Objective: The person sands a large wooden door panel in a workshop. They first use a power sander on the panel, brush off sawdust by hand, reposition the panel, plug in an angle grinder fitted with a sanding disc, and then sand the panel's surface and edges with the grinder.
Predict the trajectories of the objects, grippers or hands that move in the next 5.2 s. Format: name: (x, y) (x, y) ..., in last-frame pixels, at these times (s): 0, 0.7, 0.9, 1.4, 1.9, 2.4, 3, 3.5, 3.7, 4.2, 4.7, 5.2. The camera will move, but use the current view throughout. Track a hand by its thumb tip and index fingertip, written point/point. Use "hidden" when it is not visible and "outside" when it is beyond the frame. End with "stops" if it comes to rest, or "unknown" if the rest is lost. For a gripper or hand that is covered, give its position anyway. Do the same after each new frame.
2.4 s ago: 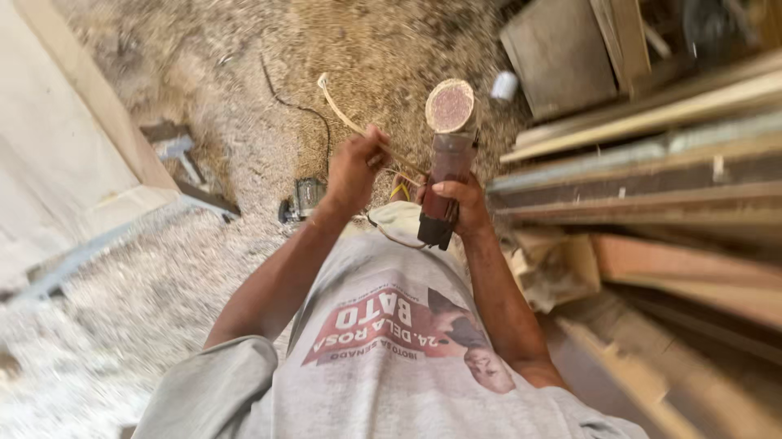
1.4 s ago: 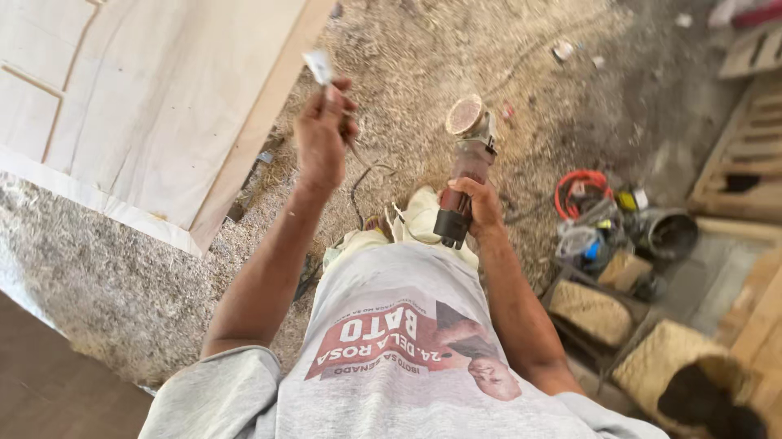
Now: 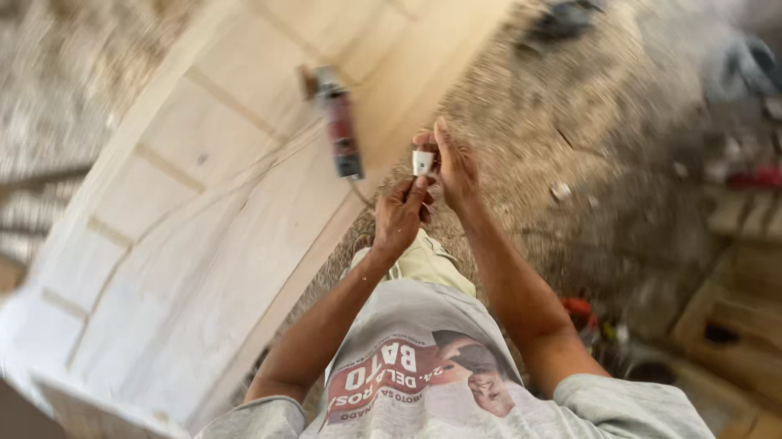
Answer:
tan power cord with white plug: (422, 165) (635, 276) (710, 319) outside hidden hidden hidden hidden hidden hidden (517, 272) (409, 193)
left hand: (420, 177)/(432, 181) (708, 342)/(709, 326) outside outside unknown
right hand: (446, 129)/(421, 148) (709, 344)/(701, 327) outside outside unknown

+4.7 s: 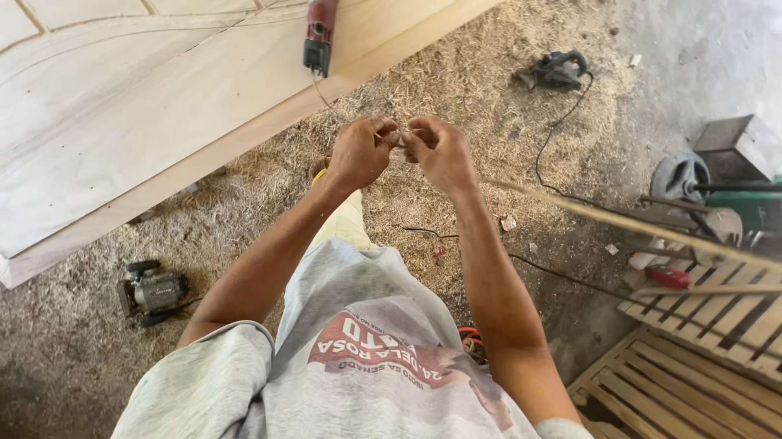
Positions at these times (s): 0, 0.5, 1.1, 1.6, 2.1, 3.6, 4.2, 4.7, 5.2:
red angle grinder with sanding disc: (320, 27) (320, 27) outside outside outside (537, 130) (536, 63) (530, 102) (568, 101)
tan power cord with white plug: (401, 140) (336, 68) (346, 124) (346, 124) (346, 124) (566, 324) (524, 280) (614, 238) (635, 236)
left hand: (395, 136)/(393, 127) (339, 83)/(337, 81) (295, 60)/(294, 66) (408, 23)/(398, 35) (499, 25)/(495, 18) (532, 145)/(537, 117) (545, 57)/(532, 47) (534, 94)/(529, 100) (567, 105)/(565, 114)
right hand: (408, 136)/(407, 126) (342, 78)/(349, 79) (290, 5)/(302, 9) (374, 51)/(401, 21) (469, 78)/(512, 54) (561, 321)/(570, 316) (525, 268)/(536, 260) (618, 237)/(636, 241) (650, 235)/(658, 230)

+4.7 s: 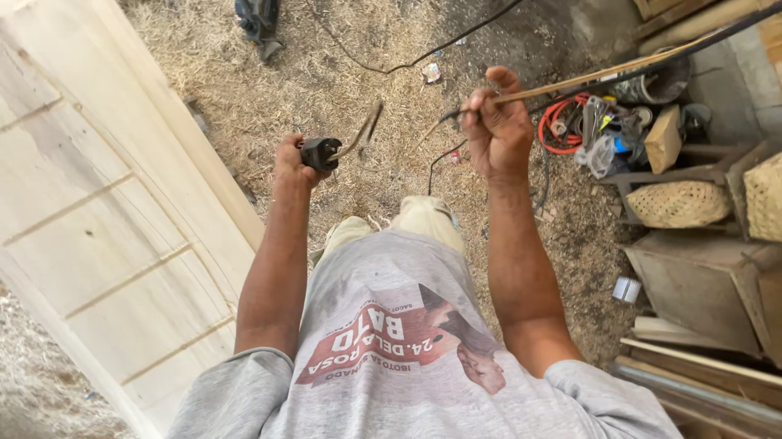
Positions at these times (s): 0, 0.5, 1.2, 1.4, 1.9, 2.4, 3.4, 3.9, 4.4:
red angle grinder with sanding disc: (316, 154) (315, 113) (394, 74) (381, 104) (256, 149) (62, 75) outside outside outside
tan power cord with white plug: (486, 104) (482, 54) (531, 181) (476, 188) (476, 188) (476, 188) (476, 188) hidden hidden
left hand: (301, 130)/(307, 134) (310, 84)/(320, 88) (420, 77)/(412, 93) (401, 117)/(386, 127) (251, 160)/(240, 148) (79, 82)/(80, 94) outside outside outside
right hand: (487, 102)/(493, 76) (484, 38)/(478, 20) (506, 157)/(525, 180) (413, 190)/(419, 210) (243, 177)/(235, 147) (53, 92)/(71, 100) outside outside outside

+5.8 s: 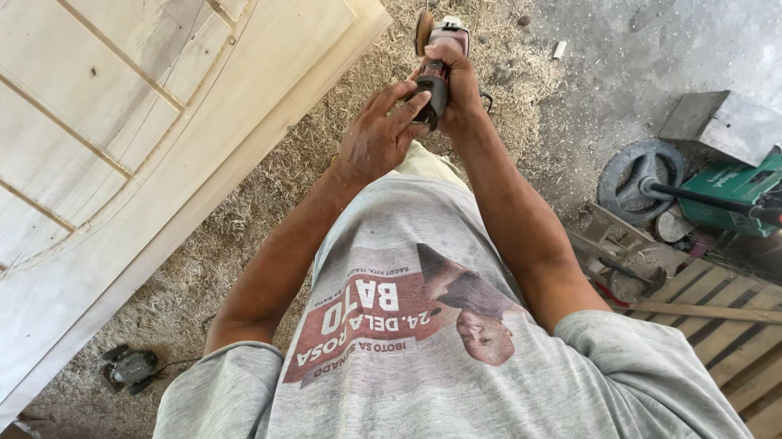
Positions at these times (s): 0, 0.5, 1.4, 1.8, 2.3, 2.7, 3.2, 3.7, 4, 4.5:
red angle grinder with sanding disc: (436, 71) (472, 68) (431, 50) (462, 47) (472, 64) (491, 132) (485, 175) (499, 166) (503, 171) (507, 182)
left hand: (423, 132)/(425, 95) (449, 114)/(450, 94) (405, 111)/(413, 96) (427, 114)/(439, 102) (429, 143)/(432, 127) (436, 176)/(444, 170) (443, 200)/(451, 198) (462, 208)/(470, 199) (469, 201)/(476, 190) (481, 202)/(487, 192)
right hand: (431, 48)/(423, 49) (467, 42)/(467, 31) (417, 27)/(416, 18) (449, 30)/(447, 31) (464, 52)/(457, 55) (488, 114)/(482, 114) (494, 151)/(487, 149) (493, 148)/(485, 150) (495, 152)/(486, 155) (502, 162)/(495, 163)

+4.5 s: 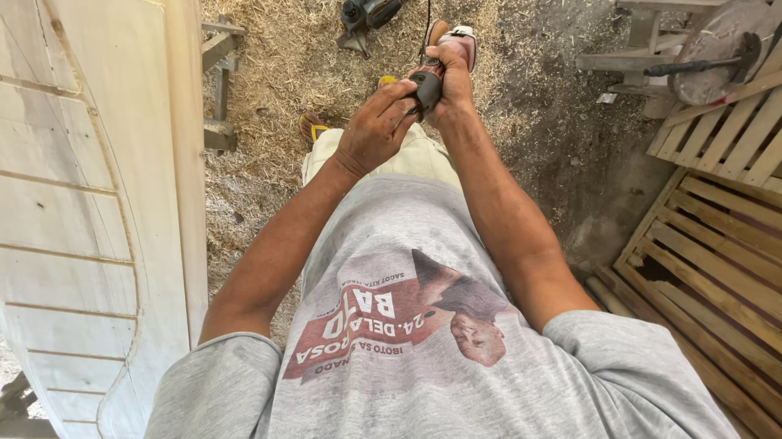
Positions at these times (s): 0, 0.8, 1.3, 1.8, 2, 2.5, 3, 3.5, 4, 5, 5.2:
red angle grinder with sanding disc: (441, 71) (435, 65) (438, 82) (453, 97) (457, 98) (455, 86) (454, 87) (452, 95) (450, 88) (441, 104) (433, 107)
left hand: (416, 117)/(414, 103) (405, 109)/(409, 95) (415, 120)/(415, 107) (425, 125)/(436, 115) (434, 127)/(440, 113) (430, 119)/(436, 106) (427, 118)/(434, 107) (423, 125)/(436, 113) (421, 117)/(430, 107) (413, 128)/(421, 119) (407, 133)/(414, 122)
right hand: (429, 48)/(427, 51) (426, 42)/(425, 42) (432, 59)/(428, 61) (448, 78)/(440, 82) (451, 81)/(440, 85) (451, 66)/(444, 73) (450, 65)/(443, 72) (447, 76)/(441, 80) (446, 67)/(439, 74) (439, 84)/(433, 91) (432, 86)/(425, 94)

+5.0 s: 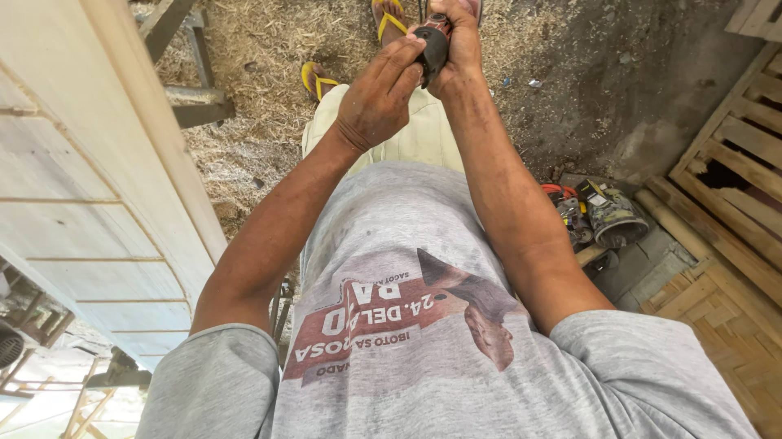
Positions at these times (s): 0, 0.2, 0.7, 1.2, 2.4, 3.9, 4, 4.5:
red angle grinder with sanding disc: (442, 34) (433, 38) (425, 38) (425, 36) (163, 43) outside outside outside
left hand: (411, 77)/(418, 64) (404, 84)/(410, 70) (396, 82)/(404, 64) (396, 79)/(403, 63) (170, 35)/(175, 49) outside outside outside
right hand: (438, 2)/(432, 13) (430, 7)/(423, 18) (421, 5)/(415, 13) (419, 2)/(416, 11) (184, 66)/(172, 26) outside outside outside

